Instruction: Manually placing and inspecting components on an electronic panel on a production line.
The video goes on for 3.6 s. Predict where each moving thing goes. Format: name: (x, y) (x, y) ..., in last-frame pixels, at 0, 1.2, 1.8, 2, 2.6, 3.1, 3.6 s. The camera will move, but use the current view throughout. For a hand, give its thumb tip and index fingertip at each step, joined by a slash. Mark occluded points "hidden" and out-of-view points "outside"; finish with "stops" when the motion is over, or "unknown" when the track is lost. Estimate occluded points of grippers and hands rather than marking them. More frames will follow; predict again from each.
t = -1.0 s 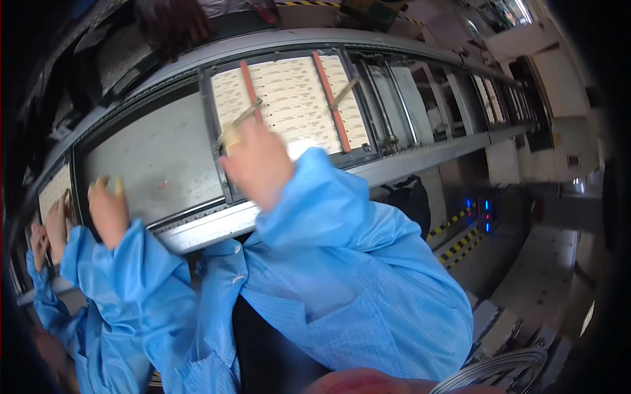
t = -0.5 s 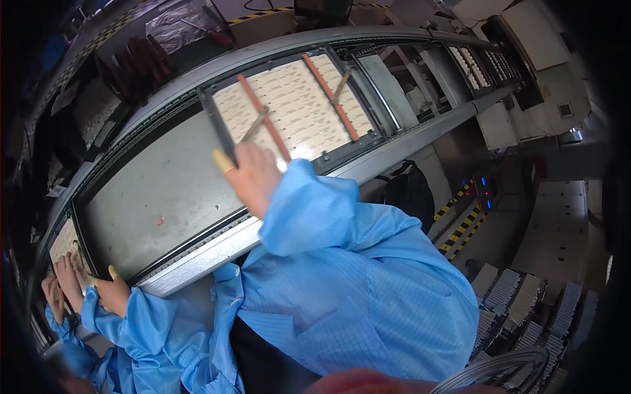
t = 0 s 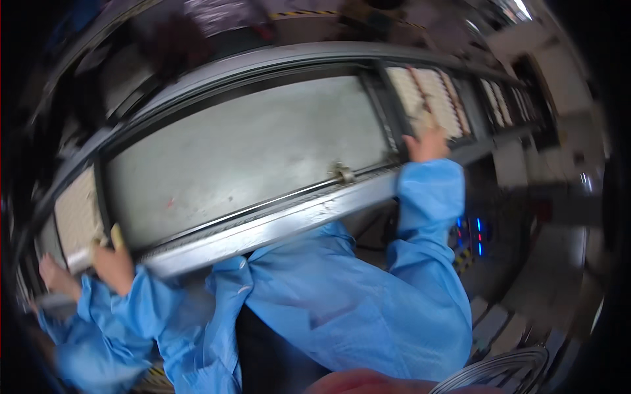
panel carrier with red clamp bars: (426, 103) (155, 153) stops
black carrier with cream circuit panel: (79, 217) (61, 229) (67, 224) stops
small white component: hidden (55, 235) (57, 223) (50, 219) (56, 228) hidden hidden
small white component: hidden hidden (94, 222) (90, 210) (89, 207) hidden hidden
left hand: (113, 226)/(96, 237) (57, 253)/(54, 237) (58, 231)/(57, 221) (49, 226)/(50, 214) (55, 231)/(55, 222) (58, 232)/(57, 225) (57, 235)/(57, 230)
right hand: (406, 139)/(424, 132) (78, 233)/(75, 225) (95, 226)/(93, 214) (95, 219)/(94, 210) (95, 220)/(93, 213) (72, 244)/(72, 234) (75, 237)/(74, 228)

